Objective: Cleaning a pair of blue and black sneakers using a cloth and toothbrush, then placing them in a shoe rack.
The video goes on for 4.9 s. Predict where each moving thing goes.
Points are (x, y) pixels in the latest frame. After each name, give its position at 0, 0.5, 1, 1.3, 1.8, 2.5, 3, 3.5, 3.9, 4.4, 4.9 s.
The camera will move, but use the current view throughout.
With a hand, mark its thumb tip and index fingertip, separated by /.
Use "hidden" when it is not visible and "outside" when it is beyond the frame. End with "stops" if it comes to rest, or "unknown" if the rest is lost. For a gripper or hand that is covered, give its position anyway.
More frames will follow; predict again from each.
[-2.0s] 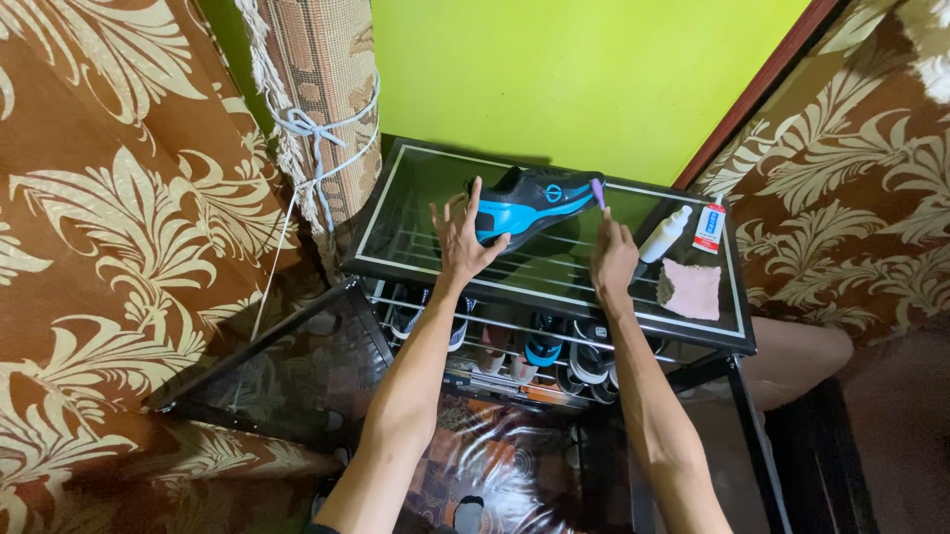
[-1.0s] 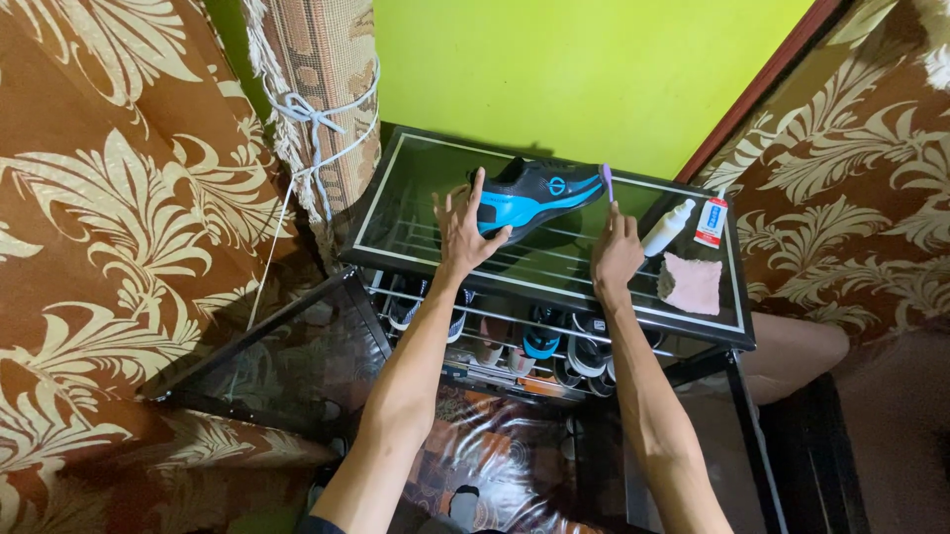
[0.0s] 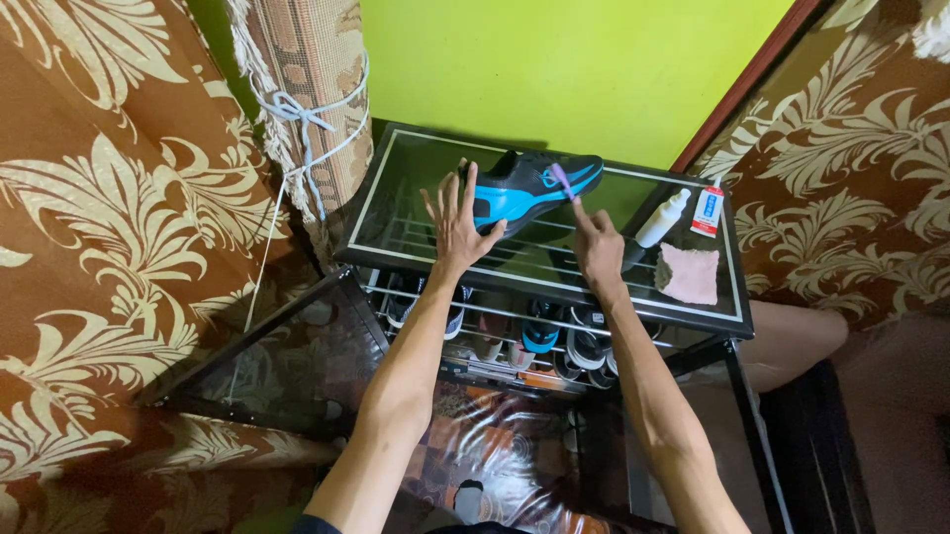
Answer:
purple toothbrush: (572, 194) (553, 198) (550, 205) (544, 212) (518, 209) (505, 195) (522, 207) (516, 199) (511, 199) (533, 198) (497, 204)
left hand: (507, 221)/(476, 163) (504, 223)/(476, 167) (499, 224)/(475, 169) (500, 221)/(478, 173) (490, 218)/(471, 171) stops
right hand: (582, 222)/(570, 200) (559, 222)/(555, 217) (564, 232)/(557, 219) (559, 237)/(553, 230) (544, 223)/(527, 220) (556, 221)/(538, 215) (553, 220)/(532, 214) (546, 212)/(526, 205) (537, 213)/(519, 204) (559, 211)/(545, 210) (523, 219)/(506, 214)

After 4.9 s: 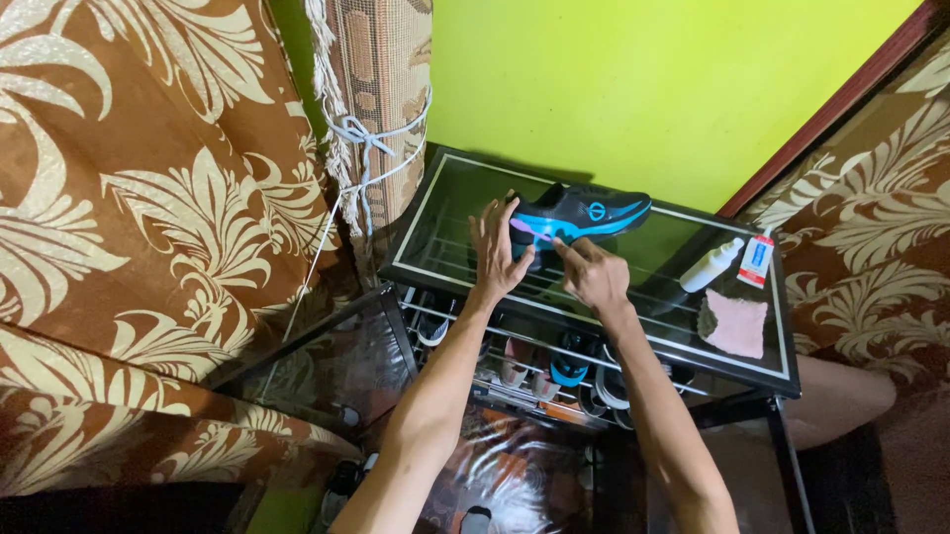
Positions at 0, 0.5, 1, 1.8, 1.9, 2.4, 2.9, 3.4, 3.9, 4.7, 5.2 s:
purple toothbrush: (545, 236) (560, 236) (548, 230) (572, 238) (562, 241) (567, 234) (660, 240) (655, 261) (647, 264) (652, 272) (652, 272)
pink cloth: (735, 323) (735, 323) (735, 323) (735, 323) (735, 323) (735, 323) (735, 323) (735, 323) (735, 323) (727, 308) (727, 305)
right hand: (569, 253)/(553, 247) (586, 250)/(572, 248) (573, 246)/(555, 240) (599, 258)/(585, 251) (586, 261)/(576, 255) (593, 252)/(580, 250) (656, 272)/(658, 256) (654, 278)/(657, 269) (646, 280)/(654, 270) (700, 308)/(740, 304) (711, 314)/(738, 309)

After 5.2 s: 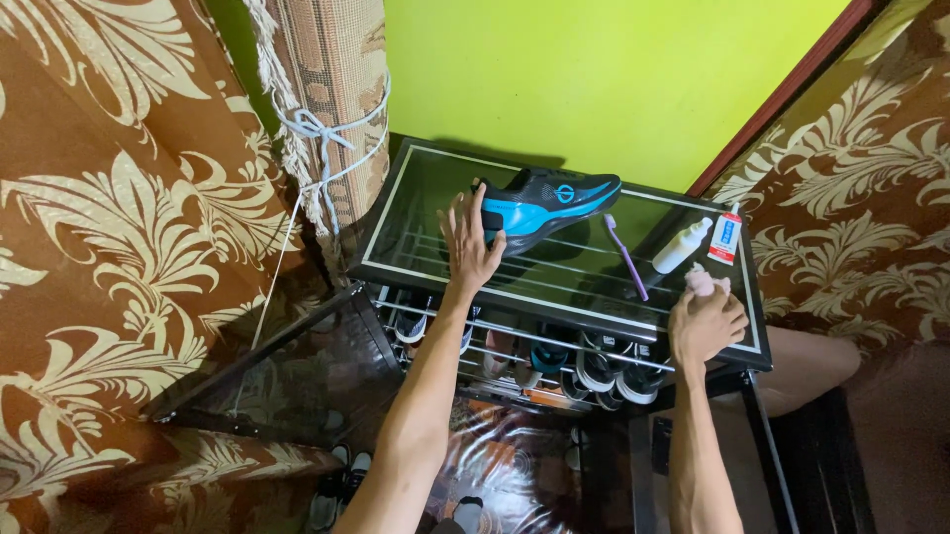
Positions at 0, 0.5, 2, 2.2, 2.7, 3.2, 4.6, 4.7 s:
pink cloth: (702, 285) (702, 287) (658, 285) (570, 260) (528, 218) (535, 217) (566, 201) (529, 209)
left hand: (505, 235)/(485, 184) (507, 238)/(486, 186) (505, 237)/(485, 186) (505, 236)/(488, 184) (506, 243)/(488, 191) (510, 243)/(490, 191) (513, 254)/(491, 194) (516, 254)/(494, 196)
right hand: (688, 295)/(713, 288) (689, 297)/(713, 291) (646, 293)/(671, 286) (572, 271)/(579, 251) (522, 234)/(503, 217) (537, 232)/(512, 208) (570, 215)/(545, 196) (543, 222)/(514, 209)

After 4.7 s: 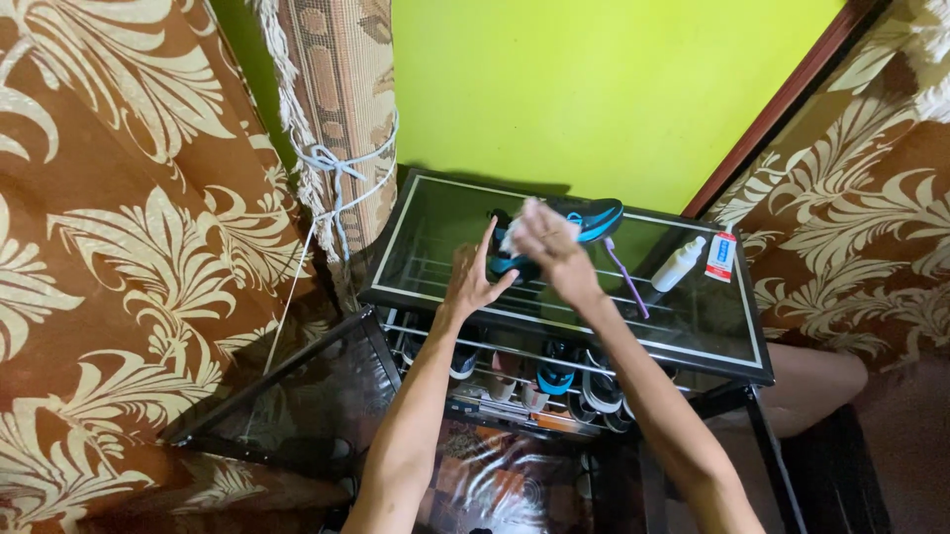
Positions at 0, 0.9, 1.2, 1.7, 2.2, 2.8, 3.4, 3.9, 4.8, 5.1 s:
blue and black sneaker: (558, 225) (549, 225) (550, 224) (542, 224) (536, 223) (537, 226) (537, 225) (535, 227) stops
pink cloth: (530, 230) (534, 260) (552, 254) (554, 228) (582, 200) (550, 213) (590, 190) (561, 236) (548, 220) (584, 206)
left hand: (518, 273)/(496, 219) (507, 263)/(490, 217) (507, 262)/(492, 219) (508, 259)/(479, 215) (506, 256)/(480, 215) (507, 259)/(483, 220) (505, 257)/(481, 218) (497, 259)/(480, 216) (496, 255)/(474, 214) (492, 254)/(471, 215)
right hand: (543, 242)/(515, 230) (540, 284)/(509, 269) (560, 274)/(535, 259) (563, 248)/(538, 225) (597, 209)/(574, 189) (581, 236)/(532, 210) (603, 213)/(582, 181) (554, 259)/(538, 245) (547, 235)/(524, 217) (590, 221)/(570, 206)

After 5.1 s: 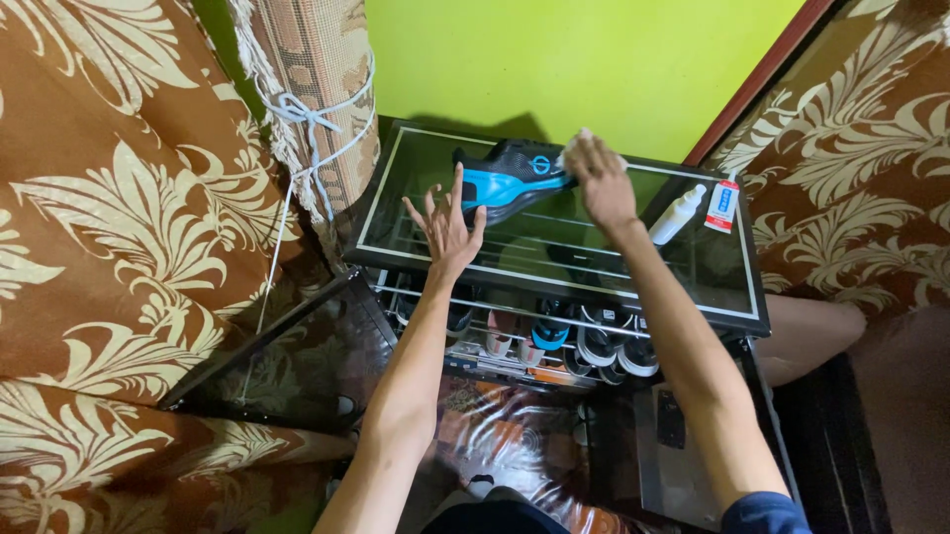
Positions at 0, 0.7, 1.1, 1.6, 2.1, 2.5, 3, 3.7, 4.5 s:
blue and black sneaker: (520, 177) (527, 192) (526, 190) (526, 188) (517, 183) (514, 183) (515, 185) (518, 192) (534, 199)
pink cloth: (579, 153) (555, 181) (598, 173) (599, 181) (543, 199) (574, 189) (531, 196) (595, 166) (602, 154)
left hand: (483, 207)/(460, 166) (491, 210)/(464, 166) (489, 208)/(462, 167) (487, 206)/(460, 165) (485, 201)/(451, 161) (486, 202)/(450, 163) (485, 205)/(449, 166) (484, 211)/(447, 169) (501, 227)/(468, 178)
right hand: (585, 169)/(564, 153) (561, 197)/(543, 184) (603, 189)/(593, 160) (608, 213)/(596, 168) (539, 219)/(513, 201) (577, 224)/(561, 183) (532, 217)/(504, 198) (589, 185)/(613, 150) (604, 167)/(602, 148)

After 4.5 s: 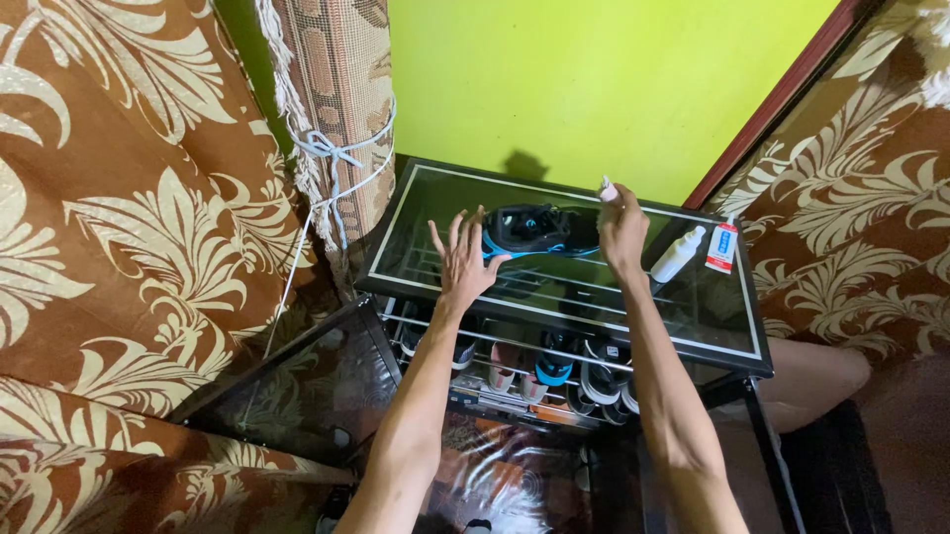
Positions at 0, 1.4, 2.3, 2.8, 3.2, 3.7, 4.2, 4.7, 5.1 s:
blue and black sneaker: (543, 231) (544, 239) (542, 241) (543, 231) (541, 227) (538, 217) (524, 210) (514, 210) (506, 215)
pink cloth: (609, 193) (551, 211) (573, 214) (598, 226) (588, 238) (569, 251) (563, 257) (568, 271) (580, 275)
left hand: (511, 256)/(482, 208) (481, 258)/(492, 229) (478, 254)/(495, 236) (495, 253)/(488, 215) (498, 247)/(476, 212) (501, 242)/(476, 208) (492, 240)/(463, 209) (499, 237)/(470, 211) (573, 276)/(556, 256)
right hand: (610, 205)/(609, 187) (555, 225)/(532, 216) (582, 244)/(550, 221) (610, 256)/(597, 220) (593, 276)/(584, 239) (572, 272)/(569, 247) (567, 272)/(582, 242) (582, 273)/(586, 263) (595, 275)/(596, 267)

